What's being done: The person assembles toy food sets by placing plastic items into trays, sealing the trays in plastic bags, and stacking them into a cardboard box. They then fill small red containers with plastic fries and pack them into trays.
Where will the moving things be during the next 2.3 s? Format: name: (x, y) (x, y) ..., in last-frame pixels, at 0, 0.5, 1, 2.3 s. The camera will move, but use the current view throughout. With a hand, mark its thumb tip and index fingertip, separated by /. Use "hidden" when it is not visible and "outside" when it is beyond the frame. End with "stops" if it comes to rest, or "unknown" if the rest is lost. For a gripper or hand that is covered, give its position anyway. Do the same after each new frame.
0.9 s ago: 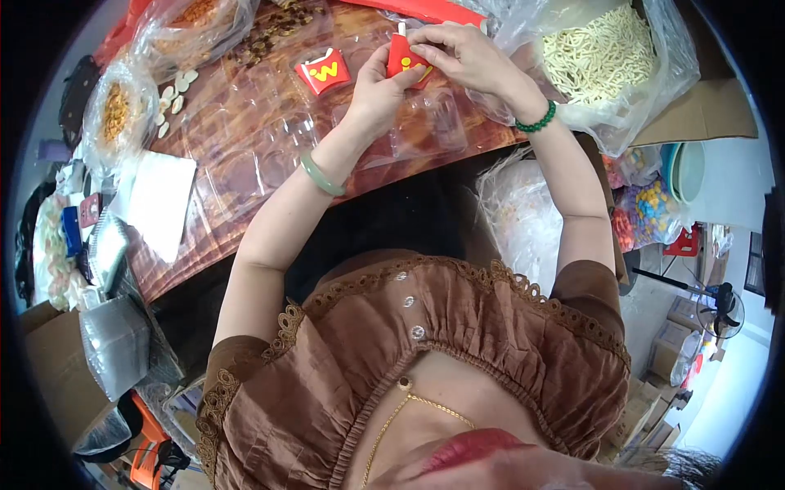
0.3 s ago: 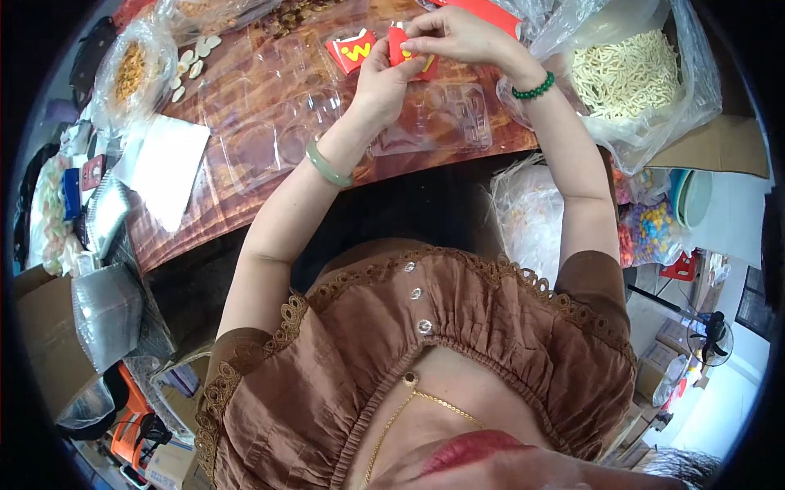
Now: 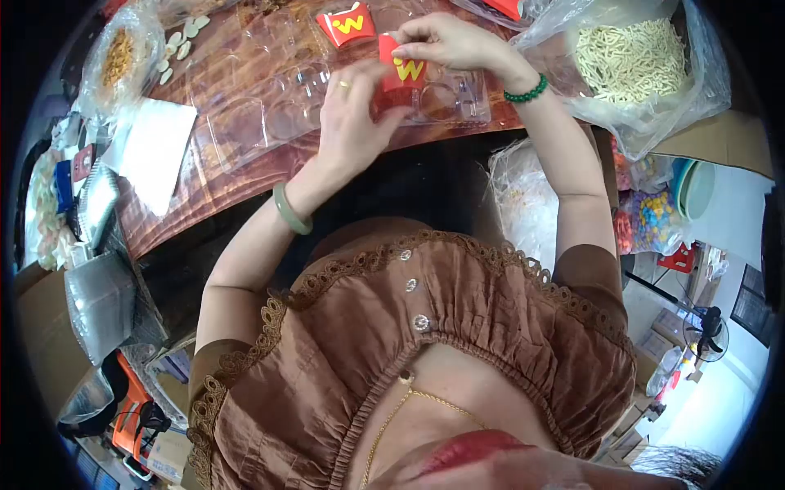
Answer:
red fry container with yellow W: (404, 64) (389, 84) (387, 66) (379, 74)
pale plastic fries: (387, 21) (377, 65) (389, 44) hidden
left hand: (403, 104)/(390, 69) (403, 117)/(414, 107) (400, 99)/(412, 77) (510, 17)/outside
right hand: (395, 57)/(402, 54) (396, 72)/(390, 57) (407, 38)/(399, 28) (521, 20)/(519, 18)

